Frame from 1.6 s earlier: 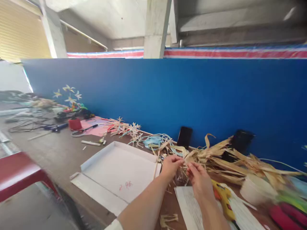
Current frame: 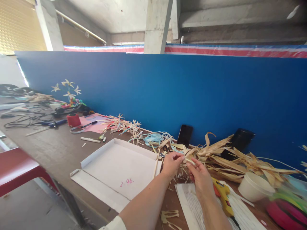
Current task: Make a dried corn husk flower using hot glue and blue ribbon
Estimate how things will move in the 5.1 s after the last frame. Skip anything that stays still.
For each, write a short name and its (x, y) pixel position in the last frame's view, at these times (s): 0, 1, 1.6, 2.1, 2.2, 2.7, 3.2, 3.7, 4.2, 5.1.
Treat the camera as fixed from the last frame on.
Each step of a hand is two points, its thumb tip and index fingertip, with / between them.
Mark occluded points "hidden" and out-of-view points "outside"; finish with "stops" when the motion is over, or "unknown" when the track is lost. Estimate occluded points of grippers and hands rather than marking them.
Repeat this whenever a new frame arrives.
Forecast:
left hand: (184, 157)/(184, 156) (186, 159)/(186, 158) (188, 160)/(188, 160) (189, 162)/(188, 161) (189, 162)/(188, 161) (190, 162)/(188, 161) stops
right hand: (188, 162)/(191, 158) (192, 161)/(192, 161) stops

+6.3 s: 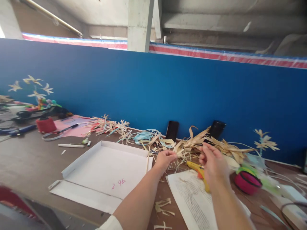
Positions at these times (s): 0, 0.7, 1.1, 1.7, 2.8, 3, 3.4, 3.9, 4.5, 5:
yellow hot glue gun: (201, 172) (204, 172) (203, 165) (201, 151) (196, 155) (198, 155) (196, 155) (198, 155) (194, 156) (195, 156)
small folded corn husk piece: (179, 153) (180, 155) (178, 154) (172, 147) (171, 147) (178, 148) stops
left hand: (178, 155)/(176, 156) (178, 157)/(176, 157) (178, 154)/(176, 155) (171, 149)/(170, 150) (170, 147)/(169, 148) (175, 151)/(174, 152) stops
right hand: (204, 146)/(205, 143) (201, 177)/(207, 182) unknown

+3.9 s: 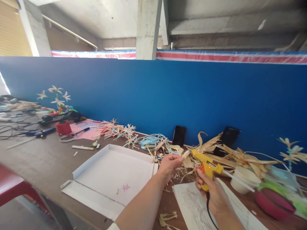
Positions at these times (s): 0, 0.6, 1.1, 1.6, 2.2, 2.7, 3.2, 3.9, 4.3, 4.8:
yellow hot glue gun: (208, 165) (203, 165) (204, 165) (207, 166) (213, 167) (200, 167) stops
small folded corn husk piece: (186, 155) (186, 156) (186, 156) (186, 155) (176, 153) (177, 153) stops
left hand: (183, 159)/(181, 161) (184, 161)/(182, 161) (184, 161)/(182, 160) (184, 160)/(182, 160) (174, 154)/(173, 154) (176, 154)/(175, 156) stops
right hand: (198, 171)/(197, 167) (195, 171)/(193, 167) (195, 172)/(193, 168) (197, 171)/(196, 167) (202, 170)/(202, 166) (191, 174)/(191, 171) (190, 174)/(190, 173) stops

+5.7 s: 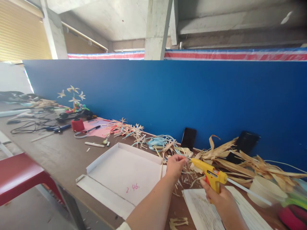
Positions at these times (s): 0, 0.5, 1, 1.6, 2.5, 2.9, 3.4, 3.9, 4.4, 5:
yellow hot glue gun: (212, 173) (212, 173) (211, 173) (212, 174) (215, 174) (213, 174) (214, 173) (213, 173) (215, 174) (226, 174)
right hand: (203, 179)/(203, 181) (203, 179)/(203, 183) (203, 179)/(204, 185) (203, 179)/(205, 188) (205, 179)/(207, 187) (204, 180)/(205, 186) (205, 179)/(206, 188) (204, 180)/(208, 191) (205, 179)/(207, 188) (215, 179)/(215, 178)

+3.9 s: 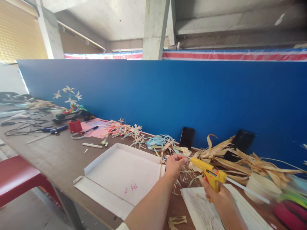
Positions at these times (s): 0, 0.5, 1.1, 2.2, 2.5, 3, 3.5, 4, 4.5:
yellow hot glue gun: (211, 172) (212, 172) (224, 172) (229, 194) (232, 199) stops
small folded corn husk piece: (188, 157) (188, 157) (187, 157) (189, 161) (189, 161) (193, 161) (196, 165) stops
left hand: (187, 159)/(186, 160) (187, 159)/(186, 160) (187, 159)/(186, 160) (188, 162)/(187, 163) (189, 162)/(188, 163) (193, 165)/(191, 165) (197, 170)/(193, 169) stops
right hand: (202, 178)/(206, 190) (203, 178)/(205, 187) (212, 178)/(212, 176) (227, 194)/(239, 204) (217, 168)/(217, 170) (197, 163)/(195, 160) unknown

